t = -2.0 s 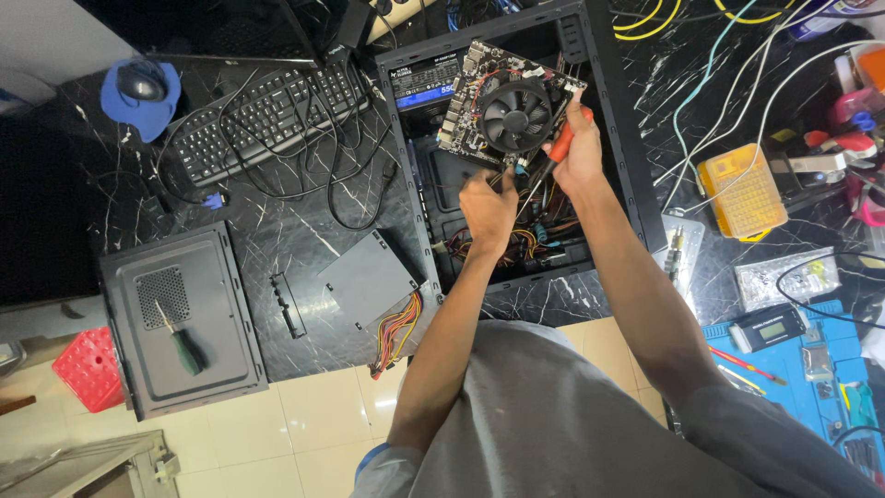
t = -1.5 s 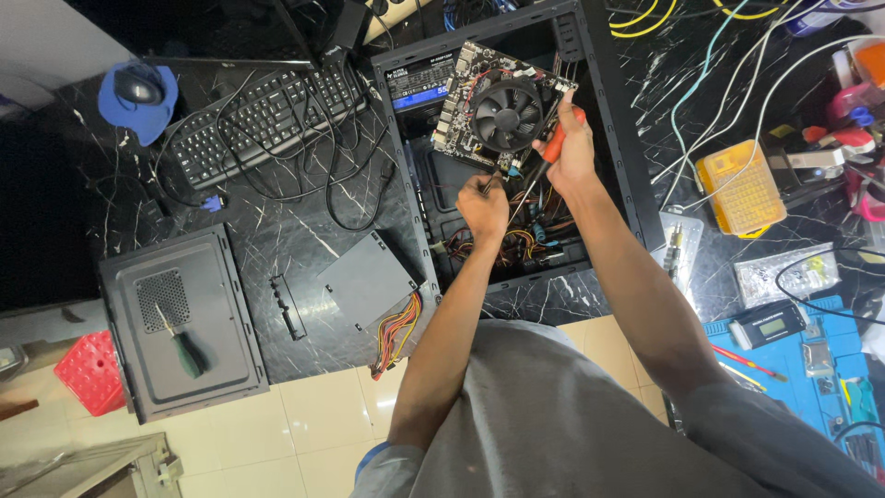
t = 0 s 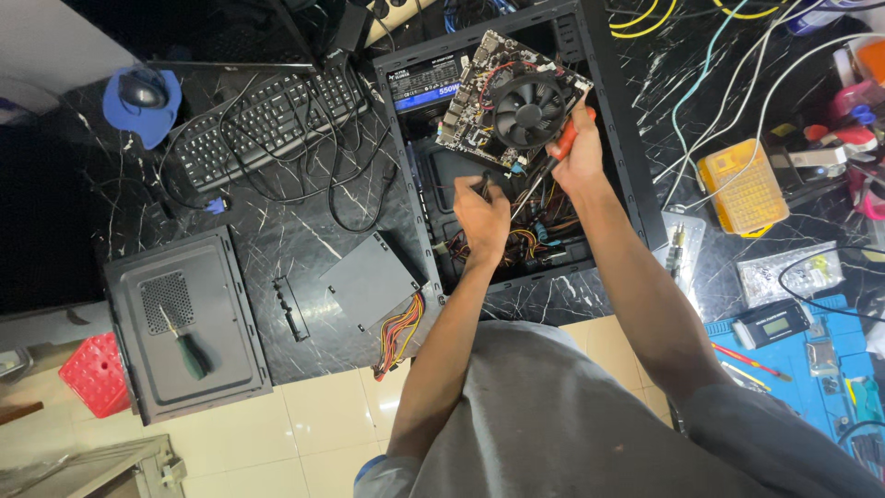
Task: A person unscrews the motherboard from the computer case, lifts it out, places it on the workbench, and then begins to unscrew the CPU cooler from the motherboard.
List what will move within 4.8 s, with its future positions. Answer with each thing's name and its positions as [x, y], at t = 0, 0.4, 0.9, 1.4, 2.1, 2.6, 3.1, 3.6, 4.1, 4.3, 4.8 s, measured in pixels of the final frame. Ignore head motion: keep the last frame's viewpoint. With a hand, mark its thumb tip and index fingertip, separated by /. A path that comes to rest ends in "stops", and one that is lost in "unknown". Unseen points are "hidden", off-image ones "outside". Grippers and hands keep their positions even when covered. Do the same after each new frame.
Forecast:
left hand: [489, 187]/[479, 179] [517, 173]/[507, 168] [523, 168]/[509, 172] [517, 168]/[510, 171] [517, 170]/[513, 173] [519, 170]/[510, 170] [513, 169]/[506, 173] [515, 174]/[509, 176] [514, 173]/[506, 173] [509, 180]/[505, 183] [513, 189]/[496, 182]

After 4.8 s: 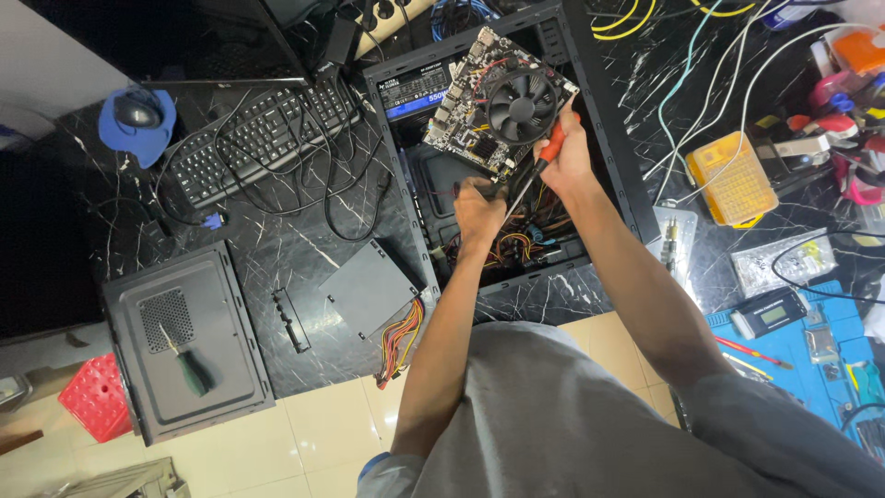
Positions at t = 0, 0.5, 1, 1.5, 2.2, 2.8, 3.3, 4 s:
motherboard with CPU cooler fan: [501, 105] [503, 100] [503, 97] [504, 97] [504, 89] [508, 86] [511, 87] [471, 161]
red-handled screwdriver: [539, 167] [544, 168] [541, 167] [544, 168] [537, 168] [539, 171] [552, 170] [542, 206]
left hand: [505, 191]/[487, 186] [513, 185]/[491, 191] [506, 185]/[515, 175] [507, 180]/[513, 176] [503, 176]/[508, 174] [504, 176]/[511, 168] [460, 175]/[463, 173] [440, 159]/[431, 134]
right hand: [564, 95]/[556, 113] [571, 99]/[562, 117] [569, 97]/[561, 113] [569, 101]/[562, 117] [570, 102]/[555, 113] [574, 105]/[558, 115] [584, 92]/[571, 105] [522, 108]/[526, 126]

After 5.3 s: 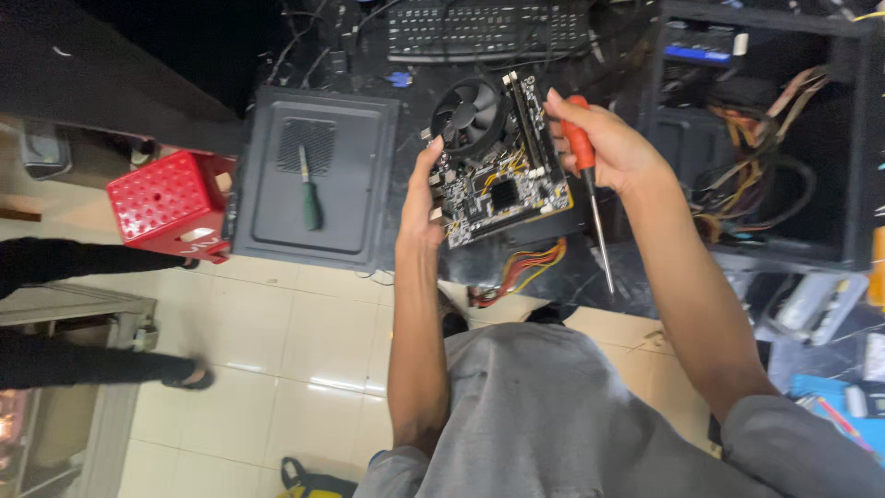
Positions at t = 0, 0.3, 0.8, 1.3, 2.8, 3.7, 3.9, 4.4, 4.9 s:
motherboard with CPU cooler fan: [498, 160] [433, 153] [401, 151] [409, 159] [461, 80] [472, 41] [479, 58] [489, 96] [498, 120]
red-handled screwdriver: [592, 190] [495, 179] [454, 208] [478, 211] stops
left hand: [440, 140]/[460, 141] [367, 133]/[396, 140] [347, 117]/[387, 143] [357, 130]/[369, 154] [426, 116]/[405, 67] [431, 103]/[411, 61] [433, 112]/[412, 50] [470, 103]/[418, 57] [488, 77]/[442, 74]
right hand: [548, 95]/[547, 113] [493, 82]/[482, 104] [458, 135]/[464, 138] [491, 137]/[499, 129] [503, 100]/[525, 36] [513, 98]/[561, 67] [530, 93]/[552, 28] [532, 90]/[549, 67] [536, 78]/[548, 85]

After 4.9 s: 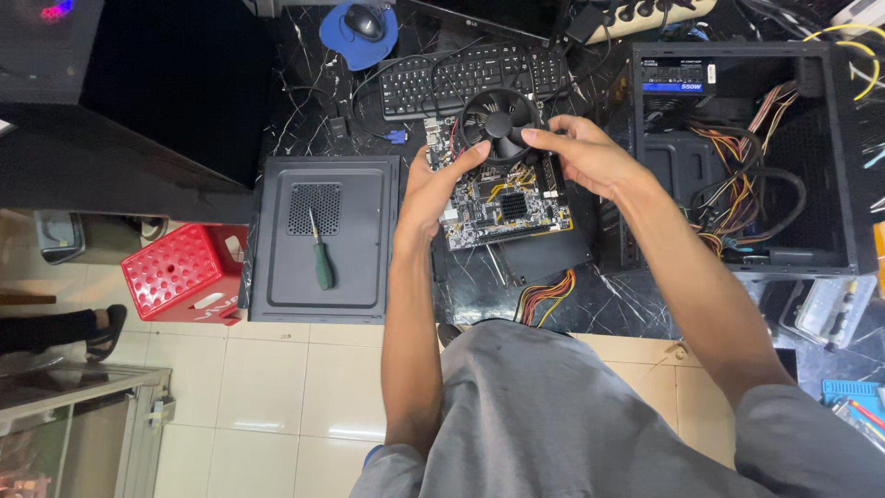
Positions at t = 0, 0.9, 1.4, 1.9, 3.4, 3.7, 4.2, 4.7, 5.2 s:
motherboard with CPU cooler fan: [499, 177] [489, 166] [487, 160] [500, 160] [501, 170] [512, 187] [476, 213] [405, 257] [392, 268]
left hand: [490, 149]/[434, 147] [480, 143]/[450, 134] [499, 143]/[454, 140] [499, 148]/[460, 138] [497, 149]/[464, 145] [505, 166]/[478, 164] [462, 197]/[443, 197] [392, 244]/[377, 241] [377, 258]/[364, 247]
right hand: [525, 132]/[535, 133] [531, 147]/[530, 129] [524, 144]/[529, 132] [526, 146]/[524, 107] [531, 156]/[532, 135] [537, 177]/[540, 158] [500, 204]/[503, 188] [431, 210]/[440, 210] [409, 223]/[413, 224]

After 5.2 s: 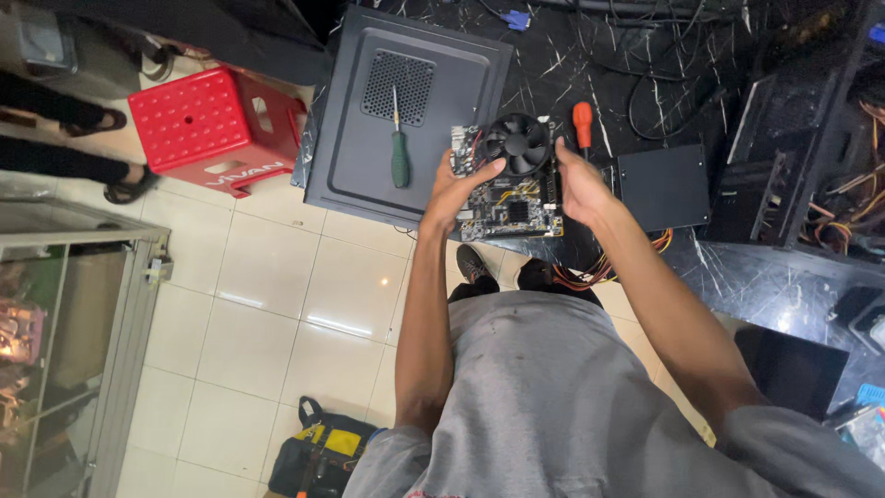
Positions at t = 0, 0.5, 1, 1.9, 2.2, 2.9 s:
motherboard with CPU cooler fan: [507, 181] [629, 131] [639, 150] [562, 141] [558, 170] [534, 208]
black I/O shield plate: hidden [535, 152] [536, 144] [443, 132] [448, 138] [448, 138]
left hand: [501, 165]/[473, 148] [549, 161]/[525, 142] [541, 170]/[524, 147] [470, 128]/[452, 113] [507, 131]/[518, 137] [532, 179]/[492, 186]
right hand: [551, 132]/[542, 134] [693, 111]/[678, 102] [709, 123]/[689, 120] [608, 90]/[593, 96] [603, 132]/[590, 134] [569, 184]/[567, 183]

